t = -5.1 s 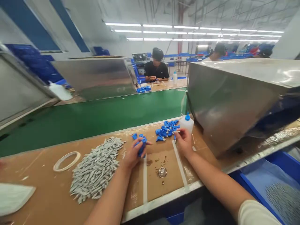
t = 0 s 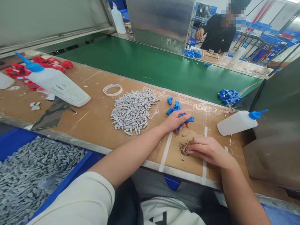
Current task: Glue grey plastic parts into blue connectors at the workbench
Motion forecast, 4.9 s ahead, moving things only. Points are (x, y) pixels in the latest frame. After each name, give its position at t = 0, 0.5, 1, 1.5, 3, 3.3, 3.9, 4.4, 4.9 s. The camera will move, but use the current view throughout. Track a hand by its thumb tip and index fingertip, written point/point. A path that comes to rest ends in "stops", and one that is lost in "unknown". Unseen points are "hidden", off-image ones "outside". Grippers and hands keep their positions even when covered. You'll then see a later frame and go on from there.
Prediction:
blue connector: (190, 119) (189, 124) (187, 124) (187, 122) (192, 102) stops
blue connector: hidden hidden hidden hidden (181, 115) (185, 110) (189, 113) (190, 120) (189, 121)
small grey plastic part: (186, 149) (202, 123) (198, 124) (197, 122) hidden hidden hidden hidden (199, 104)
small grey plastic part: hidden hidden hidden hidden hidden (199, 127) (187, 149) (203, 121) (196, 123)
left hand: (192, 115)/(189, 120) (195, 120)/(190, 125) (194, 119)/(188, 125) (196, 118)/(189, 124) (186, 119)/(181, 106) (191, 114)/(188, 108) (195, 120)/(192, 115) (194, 124)/(193, 121) (195, 126)/(193, 122)
right hand: (191, 152)/(187, 153) (205, 123)/(203, 126) (198, 124)/(194, 125) (197, 124)/(194, 124) (171, 107)/(170, 108) (201, 129)/(196, 128) (195, 152)/(184, 153) (207, 122)/(207, 121) (200, 125)/(197, 124)

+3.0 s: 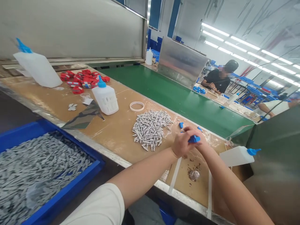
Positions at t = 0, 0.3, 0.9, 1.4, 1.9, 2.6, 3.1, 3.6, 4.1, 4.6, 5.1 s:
blue connector: (195, 139) (196, 135) (198, 138) (198, 145) (197, 146) (201, 142) (202, 134) stops
blue connector: hidden hidden hidden hidden hidden hidden (169, 107) (188, 125) (201, 141) stops
small grey plastic part: hidden (208, 152) (197, 172) (211, 148) (203, 149) (206, 144) (203, 138) stops
small grey plastic part: hidden hidden hidden hidden hidden hidden hidden (197, 146) (198, 172) (216, 151) (210, 149)
left hand: (202, 144)/(198, 132) (204, 140)/(200, 134) (206, 145)/(201, 141) (203, 149)/(201, 146) (205, 151)/(201, 147) (202, 142)/(197, 133) (168, 103)/(167, 100) (190, 119)/(191, 126) (206, 146)/(203, 141) (203, 147)/(201, 141) (204, 141)/(201, 140)
right hand: (185, 131)/(183, 131) (211, 154)/(206, 153) (207, 176)/(196, 175) (215, 149)/(214, 148) (208, 150)/(206, 150) (209, 144)/(206, 144) (169, 130)/(169, 129) (196, 147)/(194, 145) (202, 175)/(196, 174) (220, 149)/(217, 149) (212, 151)/(209, 149)

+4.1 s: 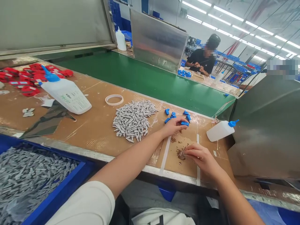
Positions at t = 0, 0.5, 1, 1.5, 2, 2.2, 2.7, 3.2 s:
blue connector: (185, 124) (184, 125) (184, 123) (180, 128) (178, 130) (178, 129) (182, 130) (183, 132)
small grey plastic part: (184, 153) (200, 130) (195, 130) (191, 132) (187, 149) (186, 150) (192, 138) (190, 133)
left hand: (189, 128)/(188, 124) (188, 129)/(186, 125) (188, 124)/(186, 123) (184, 122)/(176, 130) (182, 121)/(175, 130) (181, 122)/(175, 128) (185, 124)/(179, 131) (184, 126)/(179, 134)
right hand: (187, 154)/(182, 155) (203, 128)/(201, 129) (196, 131)/(194, 130) (193, 134)/(190, 134) (194, 151)/(186, 152) (190, 153)/(184, 154) (195, 139)/(193, 140) (190, 134)/(188, 133)

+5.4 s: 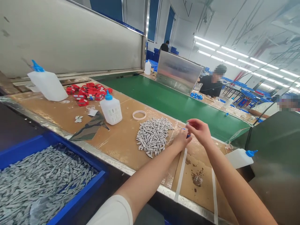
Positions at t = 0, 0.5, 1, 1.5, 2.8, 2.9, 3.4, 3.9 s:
blue connector: hidden (193, 137) (194, 141) (199, 157) (199, 155) (198, 155) hidden hidden
blue connector: hidden hidden (192, 141) (195, 153) (195, 154) (194, 153) hidden hidden
small grey plastic part: (187, 124) (203, 171) (201, 175) (211, 158) (205, 158) (202, 158) hidden hidden
left hand: (192, 132)/(189, 134) (195, 135)/(194, 135) (201, 146)/(198, 145) (198, 161)/(198, 161) (204, 160)/(201, 158) (202, 159)/(200, 153) (196, 151)/(197, 147) unknown
right hand: (185, 125)/(185, 122) (207, 172)/(203, 171) (207, 180)/(202, 182) (214, 159)/(211, 157) (205, 159)/(206, 165) (204, 158)/(205, 164) (187, 131)/(187, 134) (177, 127)/(174, 123)

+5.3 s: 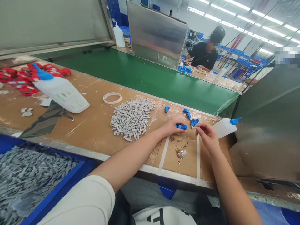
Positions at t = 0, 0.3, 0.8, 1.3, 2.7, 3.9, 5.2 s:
small grey plastic part: (196, 128) (190, 127) (188, 130) (188, 131) hidden hidden hidden
small grey plastic part: hidden hidden hidden hidden (181, 125) (192, 127) hidden
right hand: (196, 130)/(194, 129) (192, 128)/(191, 127) (189, 130)/(187, 132) (189, 131)/(191, 137) (178, 128)/(178, 126) (194, 127)/(194, 126) (187, 126)/(191, 131)

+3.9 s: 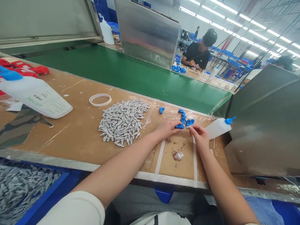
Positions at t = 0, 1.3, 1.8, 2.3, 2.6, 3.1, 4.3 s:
blue connector: hidden hidden hidden hidden (175, 117) (180, 125) (178, 134)
small grey plastic part: hidden hidden hidden hidden (193, 132) (185, 150) (184, 133)
left hand: (183, 130)/(182, 127) (174, 124)/(178, 115) unknown
right hand: (190, 127)/(190, 127) (182, 127)/(187, 132) (141, 124)/(140, 124) (160, 119)/(156, 114) (194, 133)/(190, 130) (186, 152)/(183, 152) (186, 133)/(185, 134)

